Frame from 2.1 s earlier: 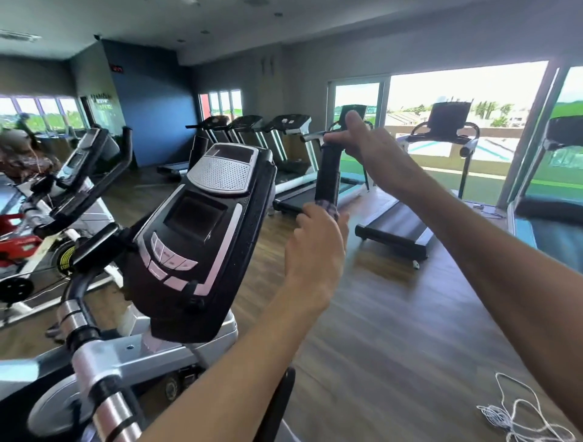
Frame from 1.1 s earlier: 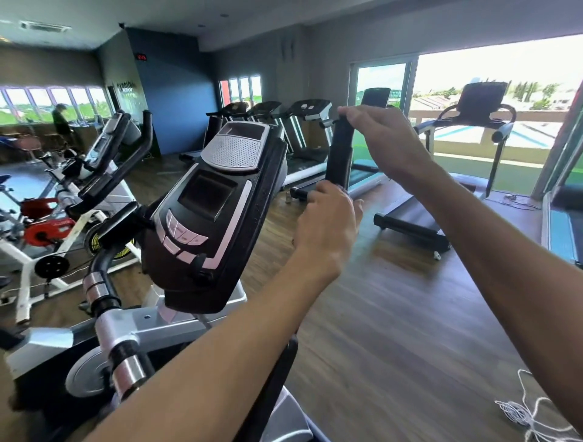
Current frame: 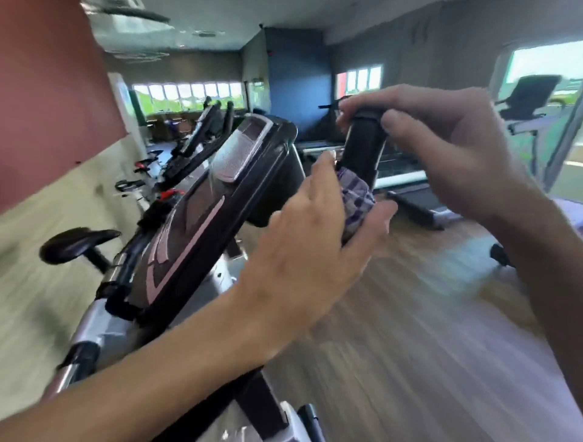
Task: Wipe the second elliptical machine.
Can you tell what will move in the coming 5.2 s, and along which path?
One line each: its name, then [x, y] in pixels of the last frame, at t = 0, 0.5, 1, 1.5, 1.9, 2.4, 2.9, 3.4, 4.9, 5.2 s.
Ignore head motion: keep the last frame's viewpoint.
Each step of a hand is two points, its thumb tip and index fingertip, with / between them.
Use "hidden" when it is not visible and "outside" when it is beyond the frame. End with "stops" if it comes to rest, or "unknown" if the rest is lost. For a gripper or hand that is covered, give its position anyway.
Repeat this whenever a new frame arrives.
purple and white checkered cloth: [353, 198] [365, 186] [381, 151] [387, 199] [313, 300] [280, 319] outside outside [295, 329] [256, 346]
left hand: [399, 193]/[339, 135] [396, 173]/[329, 130] [409, 139]/[349, 98] [425, 184]/[346, 161] [325, 288]/[289, 271] [294, 314]/[259, 309] outside outside [316, 323]/[271, 336] [306, 301]/[268, 328]
right hand: [386, 119]/[350, 111] [384, 120]/[350, 108] [417, 109]/[376, 103] [404, 146]/[378, 98] [391, 201]/[381, 135] [327, 311]/[305, 278] [266, 349]/[270, 294] [245, 412]/[217, 349] [322, 293]/[340, 279] [329, 294]/[321, 282]

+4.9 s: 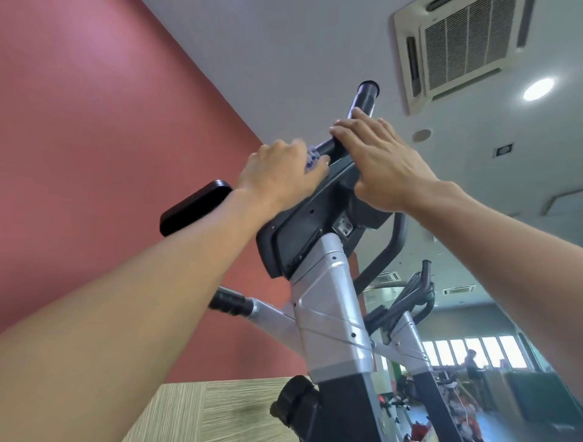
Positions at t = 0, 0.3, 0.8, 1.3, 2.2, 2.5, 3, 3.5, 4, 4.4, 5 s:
purple and white checkered cloth: [312, 158] [293, 175] [291, 172] [257, 150] [249, 204] [234, 199] [226, 190] [200, 207] [203, 222] [183, 286] [193, 259]
left hand: [325, 153]/[300, 165] [314, 137]/[307, 177] [308, 156]/[302, 174] [264, 140]/[247, 153] [244, 189]/[275, 207] [228, 189]/[259, 203] [213, 191]/[248, 190] [186, 207]/[227, 211] [195, 216]/[218, 222] [185, 246]/[200, 262] [195, 256]/[205, 268]
right hand: [361, 177]/[335, 125] [361, 170]/[336, 144] [356, 141]/[325, 147] [343, 145]/[325, 154] [276, 168]/[280, 188] [281, 175]/[284, 197] [289, 176]/[286, 194] [252, 166]/[270, 176] [213, 179]/[232, 192] [211, 220]/[243, 200] [193, 221]/[230, 201]

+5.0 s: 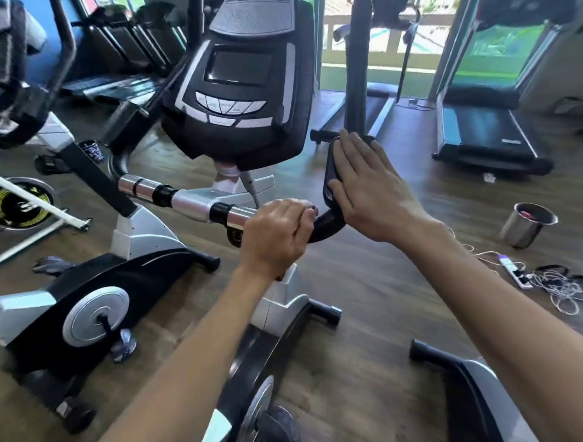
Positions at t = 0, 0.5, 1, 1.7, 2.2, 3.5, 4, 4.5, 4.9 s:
purple and white checkered cloth: [314, 210] [267, 202] [259, 200] [249, 199] [249, 200] [230, 184] [218, 186] [225, 192] [236, 194]
left hand: [303, 206]/[303, 208] [253, 193]/[258, 201] [250, 196]/[257, 212] [236, 196]/[245, 196] [239, 191]/[245, 204] [213, 188]/[222, 181] [200, 182]/[209, 194] [213, 191]/[223, 188] [223, 195]/[231, 191]
right hand: [334, 178]/[339, 139] [331, 182]/[339, 143] [325, 187]/[339, 150] [259, 229]/[270, 221] [256, 229]/[266, 213] [231, 223]/[240, 210] [230, 221]/[241, 213] [230, 222]/[240, 208] [246, 205]/[241, 183]

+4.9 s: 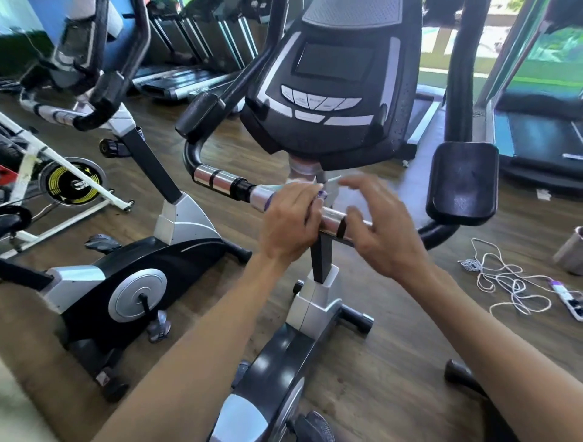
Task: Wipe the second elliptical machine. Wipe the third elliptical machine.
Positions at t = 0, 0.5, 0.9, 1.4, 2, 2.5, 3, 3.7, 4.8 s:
purple and white checkered cloth: [322, 194] [343, 202] [357, 207] [375, 213] hidden hidden hidden hidden [303, 101]
left hand: [311, 194]/[315, 191] [340, 203]/[339, 196] [381, 209]/[375, 213] [366, 203]/[363, 209] [541, 275]/[519, 281] [541, 207]/[523, 217] [531, 172]/[517, 183] [468, 129]/[458, 140] [298, 100]/[307, 104]
right hand: [347, 208]/[339, 184] [430, 212]/[454, 165] [435, 219]/[452, 166] [448, 245]/[445, 186] outside/[578, 291] [577, 229]/[562, 232] [552, 179]/[540, 185] [481, 140]/[480, 146] [311, 104]/[310, 107]

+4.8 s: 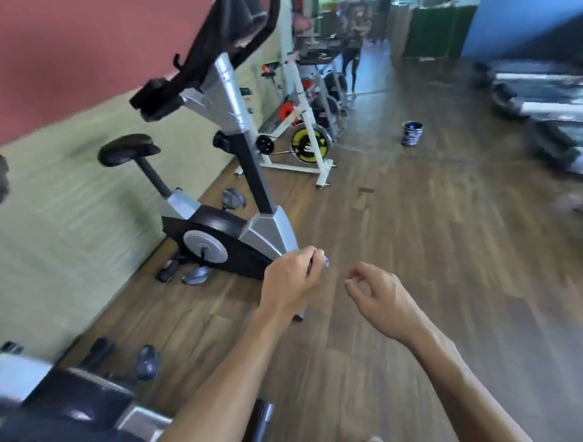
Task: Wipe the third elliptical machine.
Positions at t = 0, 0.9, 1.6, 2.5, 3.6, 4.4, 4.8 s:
purple and white checkered cloth: [323, 262] [180, 189] [119, 164] outside outside outside [2, 172]
left hand: [316, 250]/[313, 275] [153, 168]/[165, 179] [121, 173]/[134, 182] outside outside outside outside
right hand: [350, 284]/[347, 286] [184, 187]/[160, 171] [109, 161]/[88, 152] outside outside outside outside

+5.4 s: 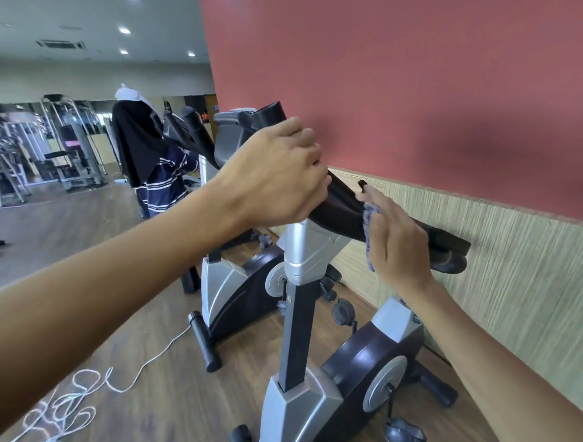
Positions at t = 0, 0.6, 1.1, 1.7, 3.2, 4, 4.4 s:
purple and white checkered cloth: [369, 228] [388, 241] [342, 207] [379, 232] [391, 251] [419, 265] [386, 246]
left hand: [328, 159]/[295, 173] [311, 131]/[280, 143] [325, 167]/[296, 185] [333, 192]/[297, 185] [370, 230]/[361, 203] [401, 244]/[392, 219] [330, 225]/[330, 177]
right hand: [381, 205]/[366, 189] [410, 209]/[394, 224] [357, 197]/[342, 190] [381, 240]/[398, 202] [384, 250]/[428, 239] [414, 255]/[458, 262] [382, 248]/[415, 229]

